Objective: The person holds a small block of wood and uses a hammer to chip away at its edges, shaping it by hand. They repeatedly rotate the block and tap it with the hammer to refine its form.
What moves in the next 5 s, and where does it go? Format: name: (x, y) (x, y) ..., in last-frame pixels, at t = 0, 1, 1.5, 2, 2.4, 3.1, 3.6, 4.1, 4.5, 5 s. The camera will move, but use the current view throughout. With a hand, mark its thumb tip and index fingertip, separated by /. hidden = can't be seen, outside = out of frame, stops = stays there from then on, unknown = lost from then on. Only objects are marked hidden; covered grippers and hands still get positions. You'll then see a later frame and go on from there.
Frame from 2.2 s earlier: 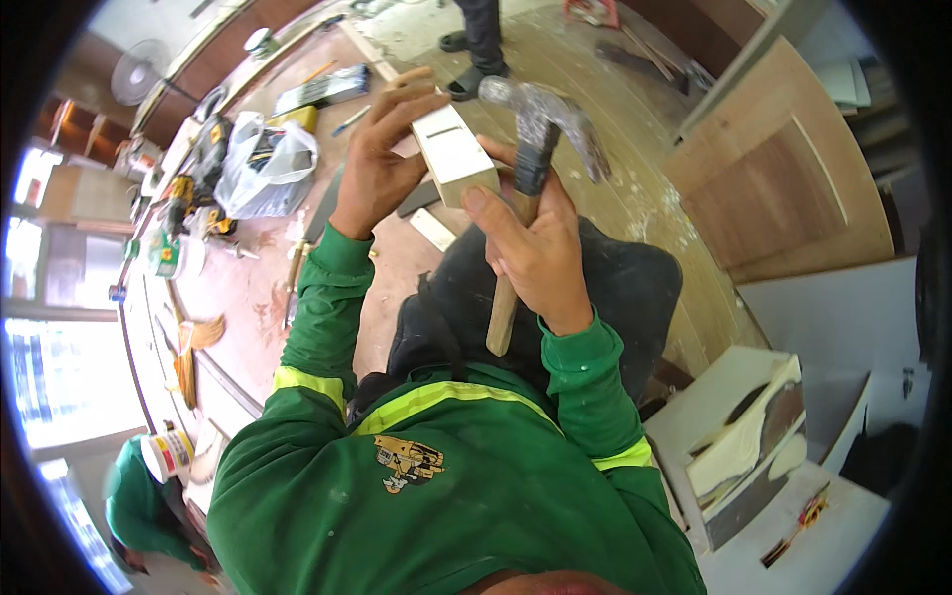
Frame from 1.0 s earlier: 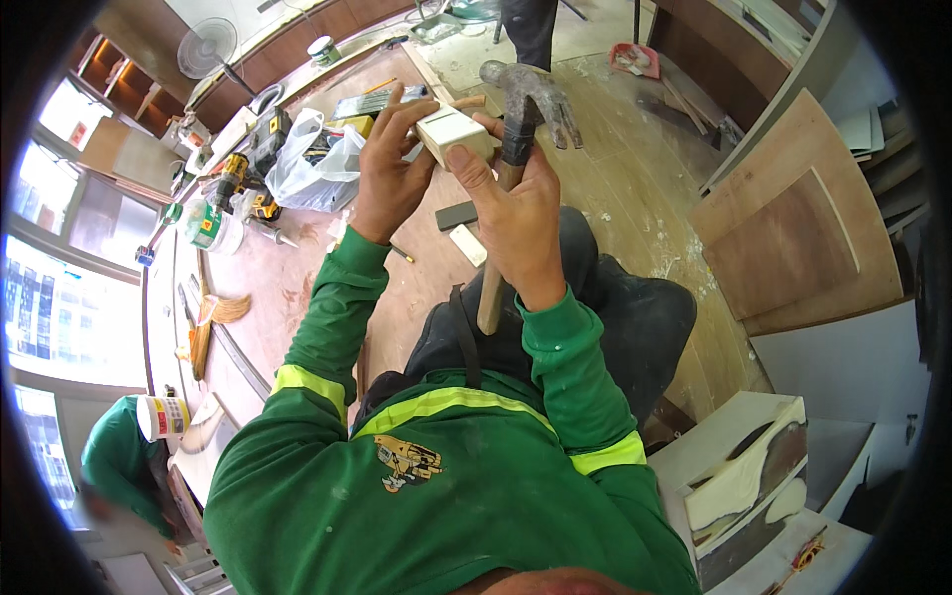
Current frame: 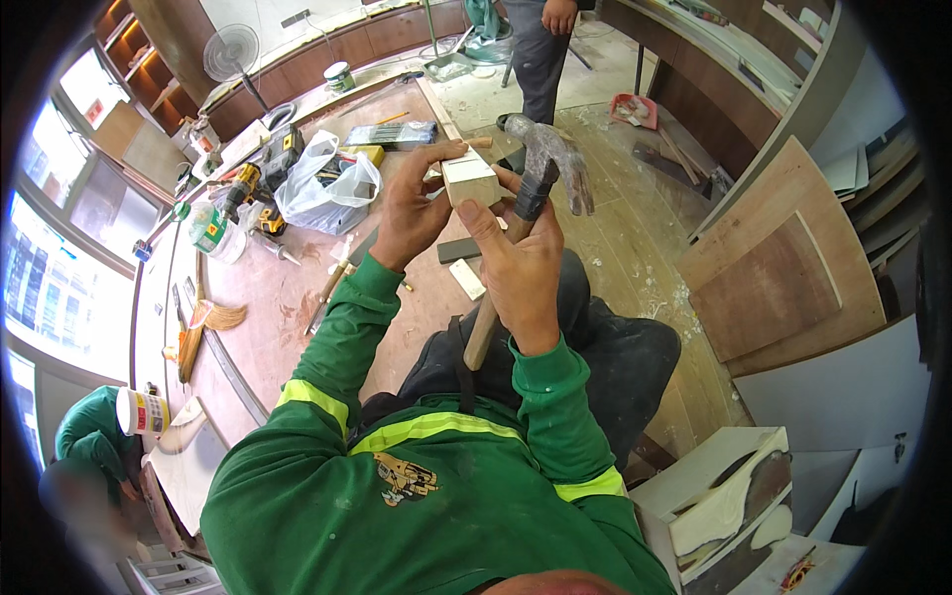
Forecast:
small wooden hand plane: (470, 180) (500, 195) (529, 234) (537, 234) (545, 218) (571, 267) (578, 267) (575, 267) (577, 265) (551, 237)
claw hammer with wooden handle: (521, 220) (552, 225) (594, 335) (560, 337) (563, 337) (553, 371) (550, 365) (550, 364) (552, 364) (548, 357)
left hand: (467, 187)/(464, 152) (499, 213)/(500, 180) (534, 241)/(534, 230) (542, 240)/(543, 230) (543, 207)/(556, 216) (568, 249)/(590, 269) (576, 252)/(598, 271) (574, 251)/(596, 271) (574, 251)/(596, 270) (548, 221)/(571, 235)
right hand: (464, 205)/(491, 169) (502, 213)/(525, 184) (589, 297)/(591, 306) (558, 301)/(571, 304) (561, 302)/(573, 304) (531, 342)/(547, 313) (545, 335)/(555, 335) (544, 336)/(553, 331) (546, 334)/(557, 339) (529, 350)/(550, 315)

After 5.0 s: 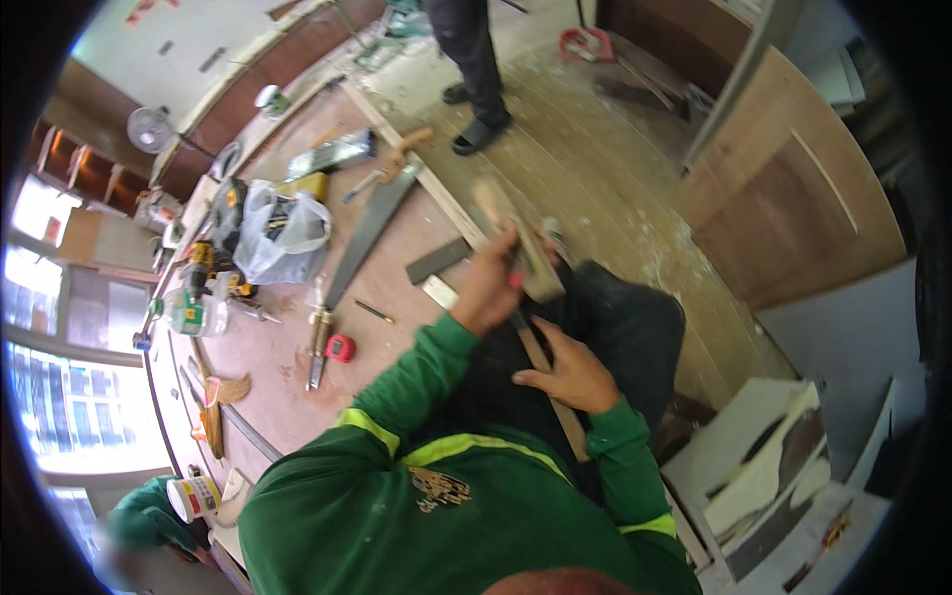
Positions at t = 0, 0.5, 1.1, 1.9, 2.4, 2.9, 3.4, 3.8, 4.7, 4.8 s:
small wooden hand plane: (518, 241) (473, 223) (533, 240) (511, 227) (480, 189) (479, 198) (466, 200) (546, 291) (560, 281) (558, 280)
claw hammer with wooden handle: (544, 372) (591, 343) (638, 266) (621, 247) (573, 288) (577, 293) (610, 298) (595, 304) (610, 295) (610, 294)
left hand: (509, 225)/(540, 230) (478, 221)/(473, 192) (522, 228)/(504, 178) (516, 218)/(499, 173) (450, 179)/(477, 170) (461, 186)/(479, 178) (487, 220)/(487, 196) (544, 295)/(543, 241) (537, 278)/(531, 215) (536, 277)/(529, 214)
right hand: (523, 371)/(539, 323) (584, 337)/(579, 307) (550, 273)/(571, 236) (539, 262)/(554, 233) (559, 293)/(560, 280) (554, 307)/(569, 287) (579, 300)/(587, 286) (590, 300)/(573, 291) (604, 274)/(588, 278) (602, 274)/(587, 276)

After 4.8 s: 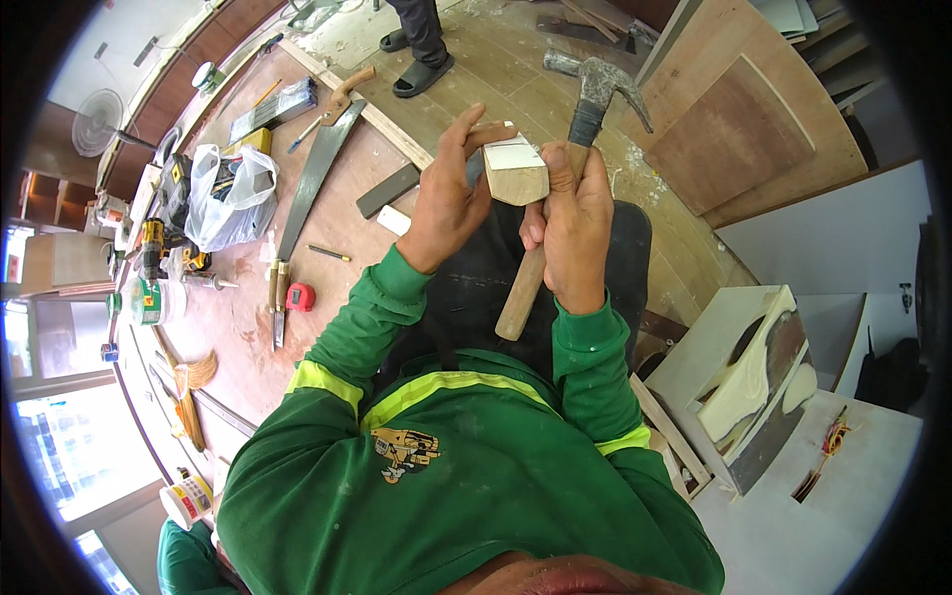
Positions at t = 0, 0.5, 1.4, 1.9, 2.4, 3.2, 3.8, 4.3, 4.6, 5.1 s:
small wooden hand plane: (515, 167) (509, 163) (500, 141) (439, 111) (443, 117) (513, 186) (516, 179) (509, 170) (508, 171) (469, 128)
claw hammer with wooden handle: (571, 170) (566, 168) (552, 149) (554, 175) (537, 196) (568, 209) (559, 204) (555, 196) stops
left hand: (492, 174)/(479, 107) (491, 170)/(470, 100) (496, 143)/(451, 69) (431, 104)/(444, 97) (433, 109)/(448, 102) (493, 186)/(509, 151) (488, 184)/(482, 112) (486, 179)/(465, 100) (485, 177)/(451, 100) (479, 151)/(467, 125)
right hand: (560, 147)/(544, 157) (553, 145)/(542, 160) (542, 118)/(531, 132) (533, 160)/(531, 172) (518, 180)/(529, 181) (558, 177)/(547, 186) (558, 167)/(537, 176) (550, 159)/(533, 170) (548, 161)/(530, 173) (546, 169)/(531, 183)

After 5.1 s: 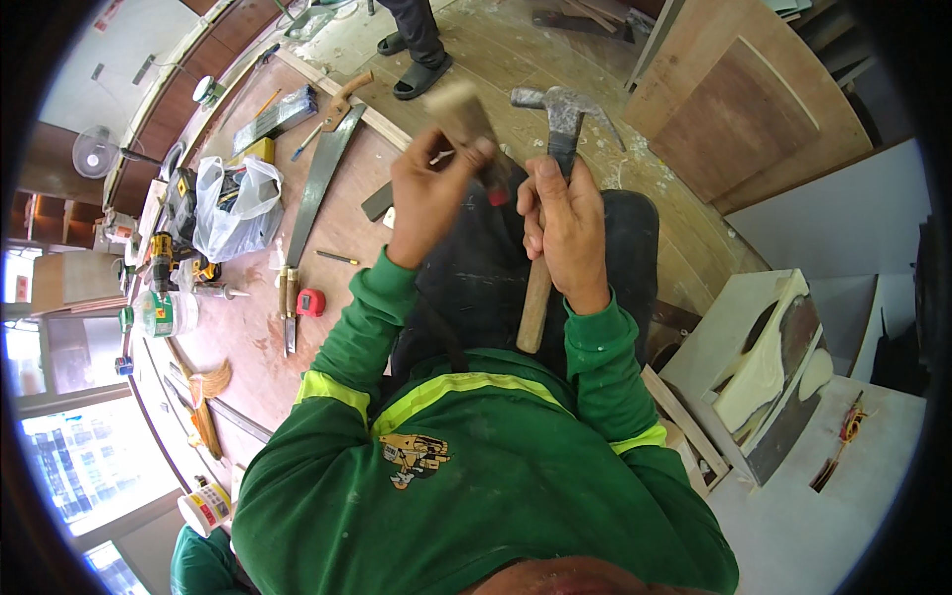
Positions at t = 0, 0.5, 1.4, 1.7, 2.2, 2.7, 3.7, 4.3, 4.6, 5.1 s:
small wooden hand plane: (467, 125) (438, 111) (513, 183) (509, 184) (503, 162) (435, 131) (478, 159) (511, 201) stops
claw hammer with wooden handle: (553, 193) (549, 189) (556, 201) (553, 197) (555, 188) (529, 205) (574, 204) (557, 202) stops
left hand: (478, 147)/(466, 122) (406, 96)/(416, 91) (493, 183)/(503, 137) (486, 180)/(495, 136) (493, 175)/(478, 118) (401, 106)/(427, 108) (509, 163)/(500, 128) (537, 218)/(499, 121) stops
right hand: (546, 161)/(532, 177) (526, 177)/(537, 174) (551, 169)/(533, 174) (548, 168)/(529, 173) (548, 158)/(531, 170) (512, 187)/(522, 191) (575, 171)/(549, 181) (561, 175)/(534, 187) (559, 175)/(535, 187) (552, 171)/(532, 182)

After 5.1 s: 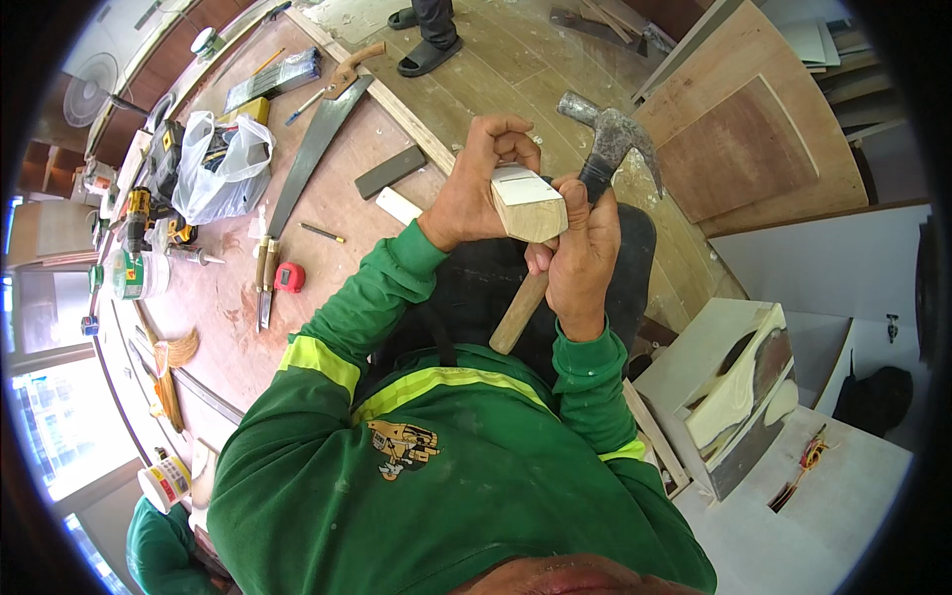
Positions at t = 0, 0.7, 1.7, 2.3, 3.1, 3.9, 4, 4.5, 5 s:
small wooden hand plane: (527, 201) (462, 125) (529, 171) (548, 207) (558, 207) (521, 143) stops
claw hammer with wooden handle: (579, 208) (580, 217) (619, 236) (594, 243) (605, 244) (595, 247) (594, 245) (589, 241) (586, 238)
left hand: (553, 223)/(525, 125) (440, 89)/(472, 97) (533, 232)/(544, 166) (538, 223)/(556, 170) (548, 224)/(563, 170) (512, 153)/(515, 107) (512, 153)/(513, 106) (514, 152)/(507, 102) (500, 151)/(511, 105)
right hand: (582, 183)/(556, 188) (555, 226)/(574, 210) (588, 230)/(588, 197) (534, 233)/(570, 193) (546, 231)/(580, 198) (550, 238)/(573, 209) (548, 236)/(572, 207) (544, 227)/(568, 202) (549, 221)/(567, 201)

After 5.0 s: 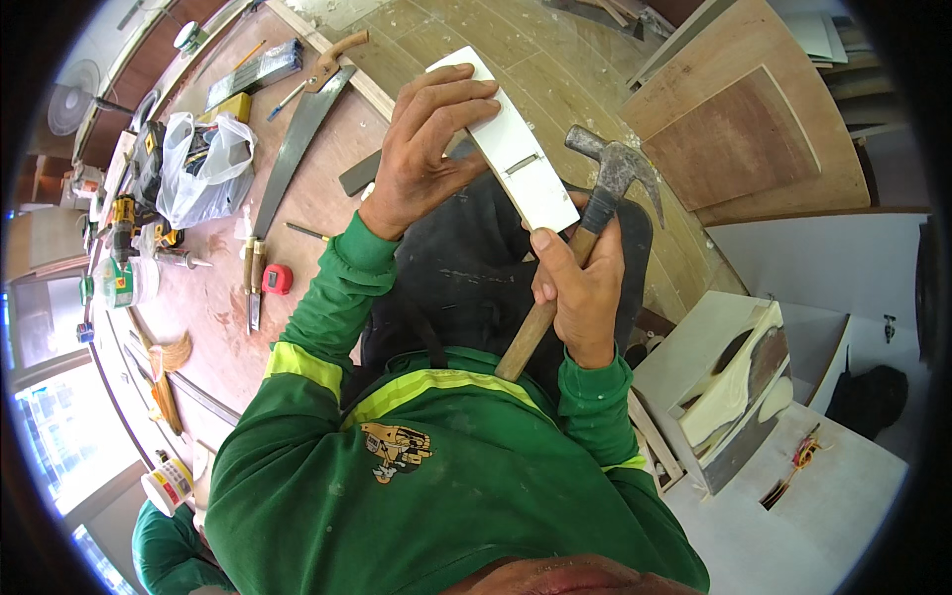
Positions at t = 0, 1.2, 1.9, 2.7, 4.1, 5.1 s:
small wooden hand plane: (506, 141) (501, 148) (501, 162) (503, 162) (508, 162) (539, 249)
claw hammer with wooden handle: (580, 245) (592, 231) (558, 259) (557, 259) (557, 258) (573, 250)
left hand: (489, 151)/(499, 103) (467, 129)/(519, 154) (477, 142)/(521, 157) (473, 140)/(524, 158) (468, 144)/(529, 165) (524, 238)/(551, 200)
right hand: (541, 229)/(560, 205) (587, 193)/(575, 194) (545, 215)/(547, 223) (544, 216)/(546, 223) (544, 215)/(546, 225) (583, 210)/(555, 214)

